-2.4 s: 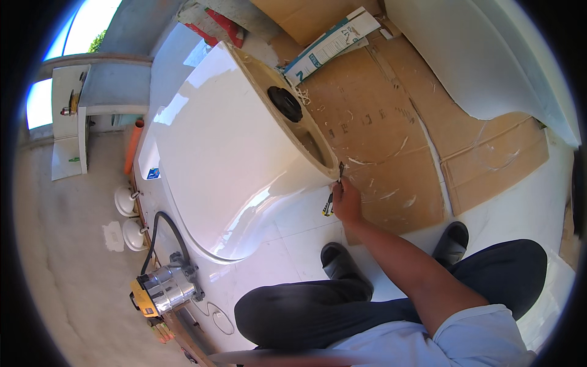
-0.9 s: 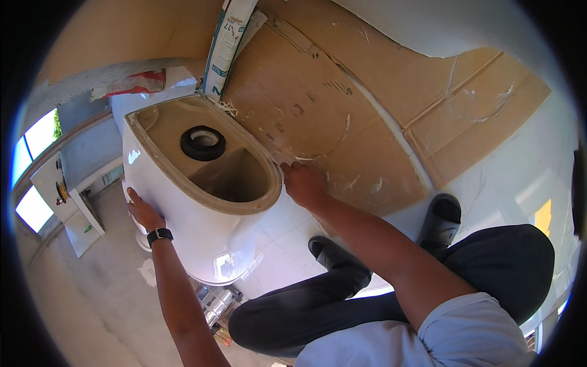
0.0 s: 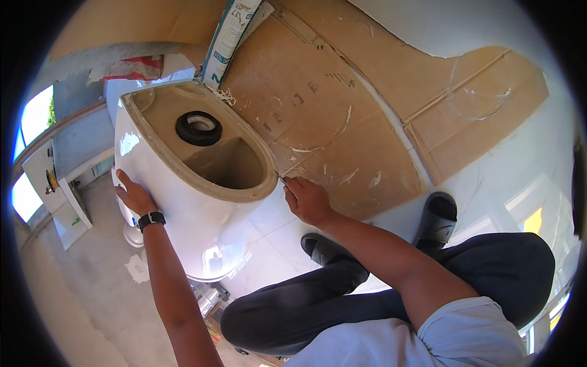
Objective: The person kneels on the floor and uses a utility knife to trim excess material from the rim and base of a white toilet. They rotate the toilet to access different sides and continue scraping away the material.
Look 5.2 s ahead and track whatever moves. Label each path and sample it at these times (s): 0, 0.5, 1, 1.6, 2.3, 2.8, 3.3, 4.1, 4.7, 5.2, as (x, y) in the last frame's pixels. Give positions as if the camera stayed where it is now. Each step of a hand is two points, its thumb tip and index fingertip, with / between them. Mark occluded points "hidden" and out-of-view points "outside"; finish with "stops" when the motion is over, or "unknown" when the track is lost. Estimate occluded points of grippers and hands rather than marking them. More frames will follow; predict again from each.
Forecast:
yellow and black utility knife: (287, 186) (289, 183) (281, 180) (277, 178) (281, 174) (280, 167) (282, 162) (287, 172) (282, 171) (281, 171)
right hand: (287, 187)/(285, 180) (286, 177)/(287, 176) (279, 175)/(281, 174) (276, 175)/(274, 171) (279, 171)/(278, 169) (283, 172)/(283, 170) (286, 169)/(284, 165) (279, 160)/(280, 159) (279, 164)/(279, 162) (278, 164)/(277, 163)

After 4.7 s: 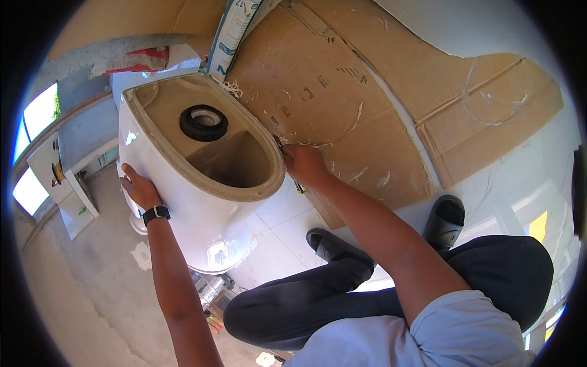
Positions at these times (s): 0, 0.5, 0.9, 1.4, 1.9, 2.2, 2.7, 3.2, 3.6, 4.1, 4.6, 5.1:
yellow and black utility knife: (289, 165) (288, 165) (291, 162) (311, 132) (322, 122) (346, 135) (320, 103) (302, 147) (297, 93) (290, 89) (289, 81) (282, 91)
right hand: (286, 158)/(286, 156) (285, 158)/(285, 157) (285, 151)/(284, 150) (301, 125)/(306, 123) (300, 133)/(308, 121) (322, 148)/(342, 133) (321, 117)/(324, 114) (311, 151)/(311, 146) (282, 134)/(276, 127) (281, 126)/(274, 121) (280, 121)/(274, 117) (293, 127)/(287, 126)

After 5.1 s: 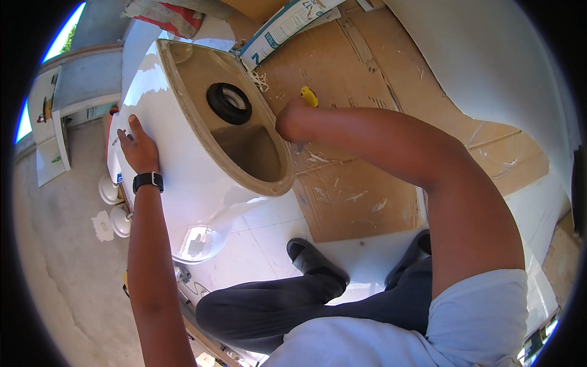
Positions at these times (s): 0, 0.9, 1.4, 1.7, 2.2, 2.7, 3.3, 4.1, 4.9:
yellow and black utility knife: (307, 99) (275, 78) (285, 76) (286, 69) (275, 76) (296, 69) (281, 67) (262, 74) (273, 60)
right hand: (306, 136)/(299, 133) (272, 113)/(267, 112) (279, 109)/(278, 110) (274, 101)/(275, 101) (268, 105)/(268, 106) (277, 95)/(276, 94) (270, 99)/(271, 99) (255, 104)/(253, 103) (261, 88)/(261, 89)

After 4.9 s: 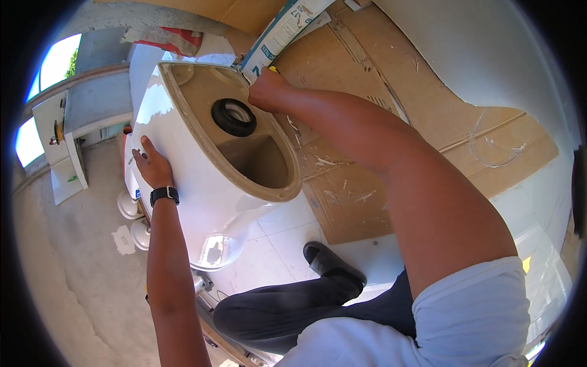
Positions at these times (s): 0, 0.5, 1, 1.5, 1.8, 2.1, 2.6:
yellow and black utility knife: (272, 71) (270, 65) (282, 68) (281, 96) (269, 103) (261, 104) (260, 111)
right hand: (264, 99)/(265, 100) (263, 94)/(265, 97) (268, 93)/(268, 94) (284, 129)/(283, 129) (276, 132)/(275, 132) (271, 134)/(271, 133) (268, 137)/(270, 133)

